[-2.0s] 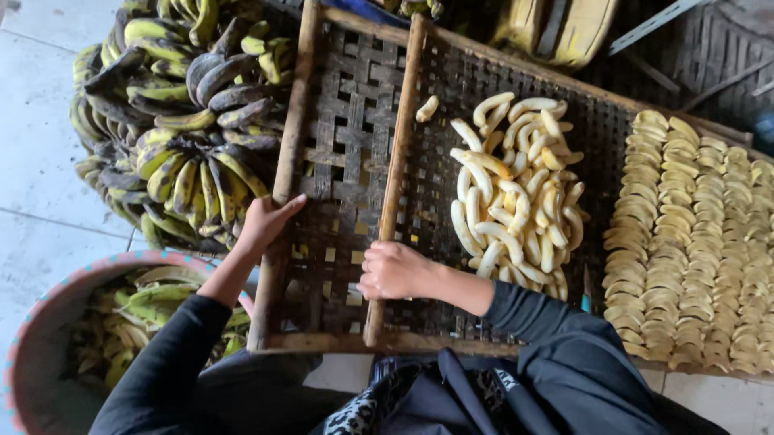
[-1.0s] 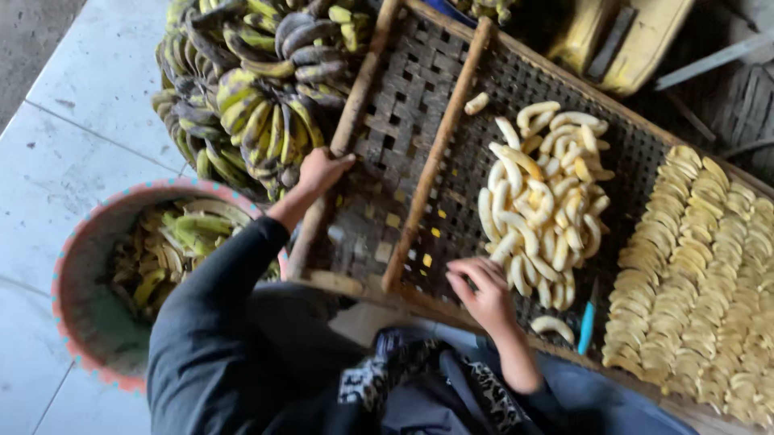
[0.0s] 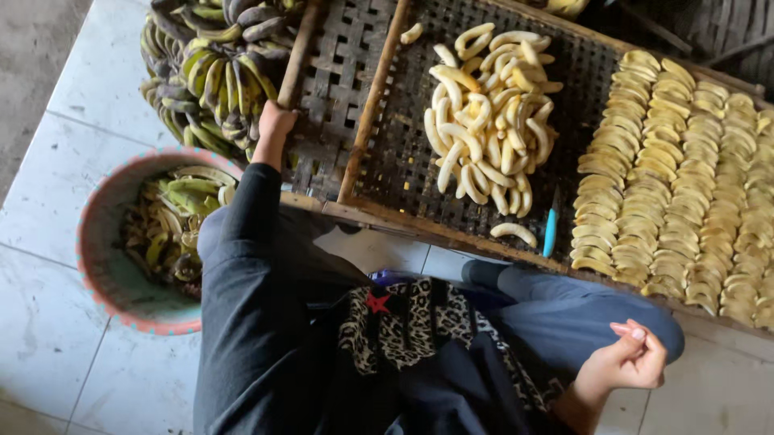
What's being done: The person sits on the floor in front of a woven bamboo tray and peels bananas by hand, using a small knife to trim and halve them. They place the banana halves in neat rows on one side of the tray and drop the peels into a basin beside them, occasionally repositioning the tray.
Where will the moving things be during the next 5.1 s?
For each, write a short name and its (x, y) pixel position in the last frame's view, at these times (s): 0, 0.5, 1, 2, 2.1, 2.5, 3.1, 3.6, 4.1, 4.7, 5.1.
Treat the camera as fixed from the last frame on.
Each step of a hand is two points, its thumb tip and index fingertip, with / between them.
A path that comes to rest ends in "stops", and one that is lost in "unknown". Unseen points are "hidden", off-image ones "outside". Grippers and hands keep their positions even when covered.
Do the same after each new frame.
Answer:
coarsely woven bamboo tray: (335, 97) (335, 82) (331, 82) (333, 82) (336, 72) (336, 95) (341, 108) (340, 86) stops
left hand: (307, 101)/(281, 97) (297, 98)/(278, 96) (288, 95)/(269, 90) (280, 84)/(265, 81) (283, 83)/(265, 81) (301, 108)/(277, 101) (306, 123)/(293, 111) (393, 165)/(376, 150) (395, 167)/(389, 150) (434, 165)/(433, 154) (444, 196)/(444, 182)
right hand: (644, 331)/(634, 330) (666, 287)/(656, 291) (668, 298)/(662, 298) (679, 299)/(680, 296) (673, 284)/(668, 286) (675, 280)/(669, 280) (680, 277)/(672, 278) (666, 254)/(662, 259) (695, 282)/(705, 282) (559, 223)/(570, 214) (546, 223)/(569, 223)

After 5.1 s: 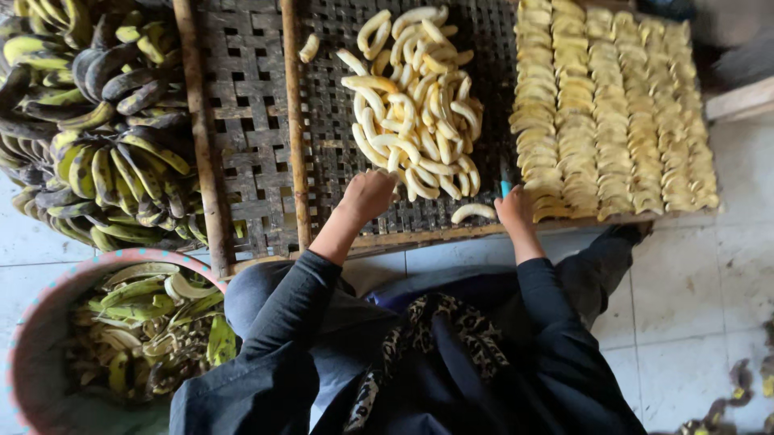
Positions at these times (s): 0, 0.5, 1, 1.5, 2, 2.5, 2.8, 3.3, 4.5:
small knife with blue handle: (505, 181) (482, 211) (477, 208) (406, 148) (379, 168) (509, 108) (511, 114) (507, 106) (363, 118)
curved peeled banana: hidden hidden hidden (386, 142) (353, 157) (246, 181) (246, 174) stops
handful of peeled bananas: hidden hidden hidden hidden hidden hidden (376, 121) (368, 113) (347, 127)
left hand: (398, 199)/(392, 185) (395, 203)/(393, 187) (386, 188)/(382, 175) (391, 160)/(381, 146) (341, 141)/(354, 153) (277, 154)/(266, 144) (360, 116)/(343, 124) (366, 110)/(347, 113) (355, 122)/(359, 109)
right hand: (497, 188)/(517, 180) (470, 217)/(477, 200) (468, 213)/(476, 198) (400, 150)/(413, 139) (368, 179)/(365, 181) (486, 108)/(483, 104) (488, 114)/(480, 113) (497, 102)/(497, 108) (346, 120)/(345, 111)

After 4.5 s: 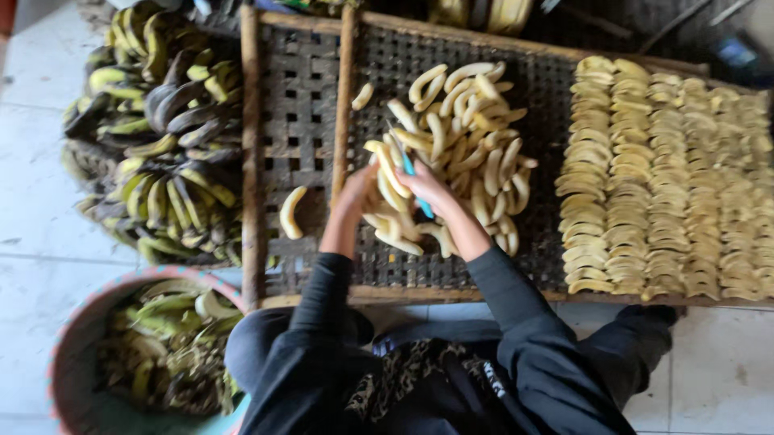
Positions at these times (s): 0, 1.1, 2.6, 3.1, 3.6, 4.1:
small knife with blue handle: (408, 166) (559, 185) (347, 203) (468, 218) (457, 225) (448, 245)
handful of peeled bananas: (391, 175) (299, 171) stops
handful of peeled bananas: hidden (461, 226) (320, 219) (300, 240) stops
small handful of peeled bananas: hidden hidden (437, 258) (437, 258) (431, 256) (429, 240)
left hand: (400, 174)/(405, 157) (458, 187)/(436, 189) (306, 167)/(322, 173) (401, 246)/(398, 219) (402, 260)/(408, 247) (430, 250)/(421, 235)
right hand: (391, 167)/(391, 156) (542, 179)/(532, 181) (335, 202)/(330, 189) (455, 214)/(452, 207) (459, 233)/(466, 223) (428, 252)/(434, 234)

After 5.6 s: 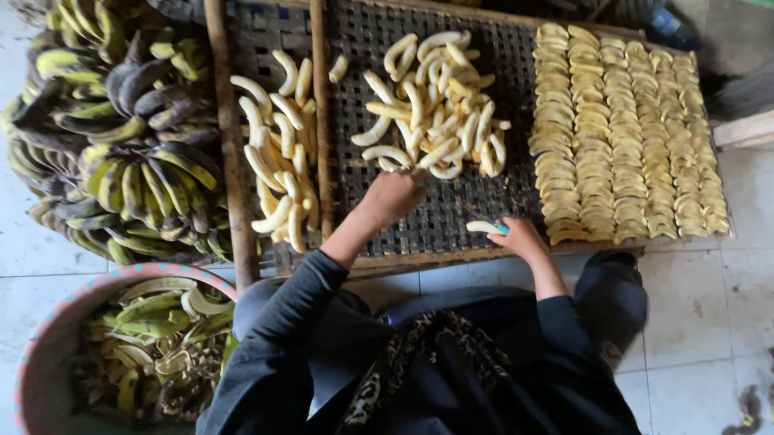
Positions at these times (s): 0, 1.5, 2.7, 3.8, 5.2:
small knife with blue handle: (498, 227) (424, 194) (378, 220) hidden (393, 162)
arched peeled banana: (484, 226) (422, 233) stops
short peeled banana: hidden (442, 170) (357, 196) (370, 194) (377, 232)
left hand: (426, 190)/(423, 178) (383, 232)/(376, 217) (316, 188)/(331, 177) (338, 174)/(353, 167) (358, 177)/(350, 169)
right hand: (483, 234)/(495, 219) (409, 197)/(415, 186) (390, 233)/(380, 204) (390, 211)/(381, 186) (382, 171)/(391, 173)

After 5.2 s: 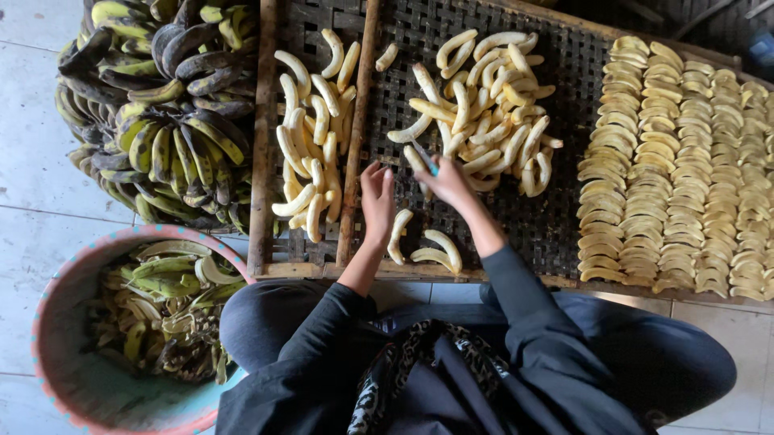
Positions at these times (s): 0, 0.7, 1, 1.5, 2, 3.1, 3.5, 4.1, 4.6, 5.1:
small knife with blue handle: (427, 162) (416, 222) (413, 224) hidden hidden (410, 221) (405, 227) hidden hidden hidden
pale peeled banana: (416, 164) (398, 208) (389, 197) (397, 202) (388, 218) (403, 209) (403, 209) hidden hidden hidden
pale peeled banana: (410, 130) (410, 130) (410, 130) (410, 130) (410, 130) (387, 201) (376, 189) (387, 197) (403, 210) (403, 215)
left hand: (387, 173)/(381, 162) (351, 160)/(366, 163) (357, 163)/(371, 166) (378, 173)/(390, 176) (379, 193)/(395, 184) (347, 158)/(358, 156) (343, 159)/(353, 156) (359, 165)/(370, 164) (390, 178)/(399, 178) (408, 202)/(405, 185)
right hand: (414, 170)/(423, 173) (422, 232)/(414, 207) (417, 228)/(415, 202) (412, 216)/(408, 192) (404, 200)/(405, 181) (415, 228)/(410, 205) (413, 234)/(407, 208) (407, 221)/(404, 197) (412, 205)/(410, 184) (429, 143)/(438, 117)

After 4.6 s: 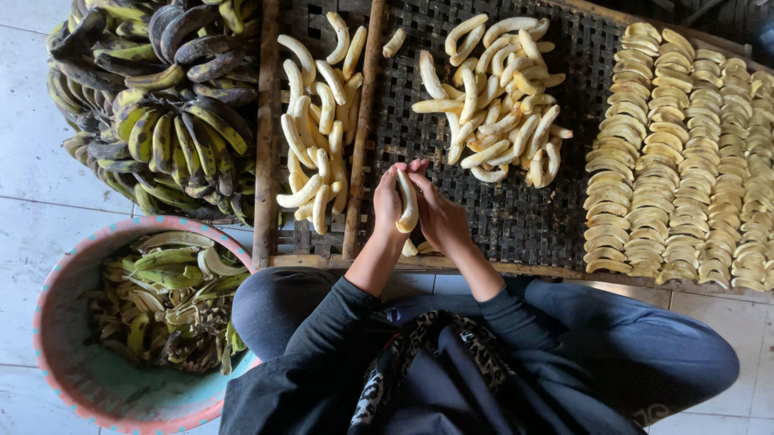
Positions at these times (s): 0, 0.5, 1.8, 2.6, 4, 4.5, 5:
yellowish peeled banana: (435, 106) (435, 106) (387, 172) (409, 194) (403, 222) (403, 222) hidden
whitish peeled banana: (429, 74) (429, 74) (429, 74) (429, 74) (379, 158) (385, 167) (411, 188)
left hand: (395, 168)/(405, 168) (413, 193)/(410, 174) (358, 148)/(371, 133) (395, 167)/(408, 159) (350, 136)/(361, 123) (358, 144)/(370, 133) (395, 164)/(407, 154)
right hand: (417, 196)/(416, 174) (435, 131)/(444, 105) (417, 218)/(414, 191) (419, 191)/(416, 169) (417, 210)/(411, 183) (413, 204)/(409, 177) (422, 190)/(420, 170)

